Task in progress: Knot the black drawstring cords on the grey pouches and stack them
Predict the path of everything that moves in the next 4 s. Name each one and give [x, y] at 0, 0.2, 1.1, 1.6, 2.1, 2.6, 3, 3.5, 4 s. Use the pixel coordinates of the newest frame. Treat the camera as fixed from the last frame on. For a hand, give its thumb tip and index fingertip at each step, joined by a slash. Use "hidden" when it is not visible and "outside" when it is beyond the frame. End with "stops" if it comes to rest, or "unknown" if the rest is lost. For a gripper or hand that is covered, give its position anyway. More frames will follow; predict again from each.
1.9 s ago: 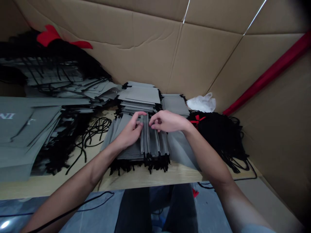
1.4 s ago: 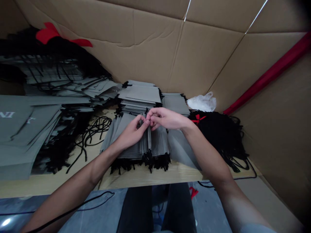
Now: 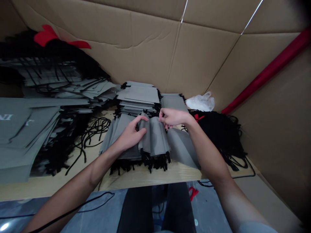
left hand: [146, 130]/[148, 122] [149, 129]/[148, 123] [144, 130]/[146, 122] [151, 131]/[142, 122] [145, 132]/[148, 124] [154, 128]/[147, 128] [146, 132]/[142, 124] [150, 128]/[146, 124] [146, 132]/[147, 122]
right hand: [157, 122]/[160, 123] [159, 121]/[160, 118] [156, 121]/[158, 121] [150, 120]/[150, 123] [159, 121]/[159, 121] [149, 116]/[152, 123] [151, 120]/[158, 123] [146, 117]/[152, 125] [152, 125]/[163, 122]

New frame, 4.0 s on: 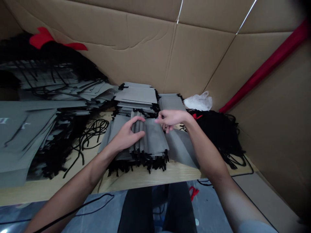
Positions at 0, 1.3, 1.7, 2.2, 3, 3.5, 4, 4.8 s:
bunch of grey drawstring pouches: [145, 139] [145, 140] [144, 139] [144, 138] [144, 138] [144, 138] [143, 138] [131, 133]
grey INTEX pouch: hidden hidden hidden hidden hidden hidden [152, 134] [166, 119]
right hand: [150, 126]/[161, 123] [142, 107]/[143, 121] [152, 117]/[157, 122] [154, 121]/[153, 118] [148, 119]/[154, 121] [148, 115]/[145, 122] [147, 123]/[149, 117] [170, 103]/[167, 104]

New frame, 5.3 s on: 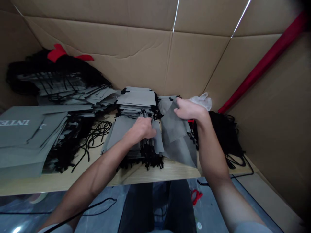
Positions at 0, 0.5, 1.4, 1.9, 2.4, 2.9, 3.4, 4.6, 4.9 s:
bunch of grey drawstring pouches: [147, 139] [150, 141] [138, 138] [139, 137] [136, 143] stops
grey INTEX pouch: [173, 126] [170, 136] [170, 138] [170, 139] [182, 122] [152, 125] [131, 117] [138, 133] [137, 133]
left hand: [156, 130]/[152, 124] [158, 126]/[154, 120] [128, 129]/[123, 122] [133, 137]/[128, 126] [135, 134]/[133, 126] [158, 142]/[150, 115] unknown
right hand: [175, 111]/[173, 108] [157, 132]/[159, 128] unknown

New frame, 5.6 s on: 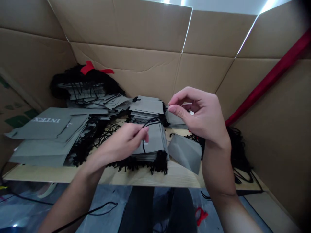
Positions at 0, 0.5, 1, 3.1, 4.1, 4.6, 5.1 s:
grey drawstring pouch: [186, 153] [186, 153] [186, 153] [188, 134] [184, 145] [181, 155] [183, 161]
grey INTEX pouch: [175, 116] [175, 116] hidden [134, 86] [155, 131] [156, 117] [157, 122]
black drawstring cord: [148, 124] [107, 133] hidden hidden hidden hidden hidden
left hand: [151, 127]/[148, 141] [110, 121]/[102, 129] [143, 103]/[138, 108] [123, 86]/[121, 90] [172, 118]/[175, 116] [170, 118]/[170, 114] [162, 120]/[173, 121]
right hand: [164, 108]/[169, 110] [168, 114]/[169, 115] unknown

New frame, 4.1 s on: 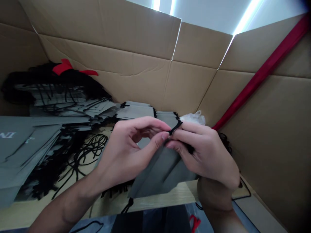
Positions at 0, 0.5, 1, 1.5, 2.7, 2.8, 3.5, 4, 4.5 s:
grey drawstring pouch: [180, 157] [178, 170] [181, 177] [183, 184] [183, 187] [178, 180] [175, 181] [174, 176] [173, 174]
grey INTEX pouch: [158, 168] [158, 156] [156, 162] [151, 169] [150, 188] [151, 185] [151, 169] [155, 165] [151, 165]
left hand: [171, 134]/[174, 132] [168, 133]/[168, 130] [159, 135]/[172, 137] [160, 146]/[165, 152] [157, 143]/[161, 145] [158, 139]/[163, 141] [158, 141]/[162, 145] [160, 138]/[166, 140] [158, 139]/[163, 138]
right hand: [166, 141]/[174, 150] [176, 132]/[171, 133] [175, 135]/[175, 135] [172, 144]/[170, 143] [168, 144]/[171, 140] [169, 141]/[171, 137] [171, 142]/[171, 143] [170, 136]/[171, 137] [170, 133]/[171, 135]

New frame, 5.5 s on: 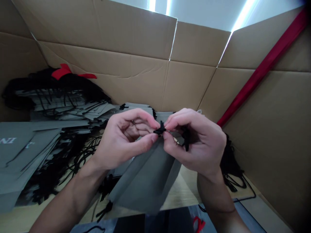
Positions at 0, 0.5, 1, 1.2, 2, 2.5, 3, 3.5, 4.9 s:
grey drawstring pouch: [175, 173] [191, 189] [197, 189] [196, 187] [194, 187] [190, 187] [180, 187] [182, 172] [174, 161]
grey INTEX pouch: [145, 180] [154, 177] [151, 190] [156, 181] [153, 186] [151, 187] [140, 204] [152, 196] [172, 207]
left hand: [161, 139]/[160, 131] [161, 139]/[157, 154] [160, 153]/[151, 166] [154, 146]/[154, 158] [168, 148]/[158, 160] [165, 150]/[150, 161] [162, 156]/[138, 171] [160, 143]/[155, 157] [167, 143]/[165, 158]
right hand: [165, 134]/[167, 134] [157, 151]/[161, 143] [160, 168]/[172, 151] [161, 153]/[167, 141] [157, 161]/[165, 148] [156, 155]/[162, 149] [157, 160]/[164, 149] [156, 151]/[159, 141] [168, 130]/[168, 142]

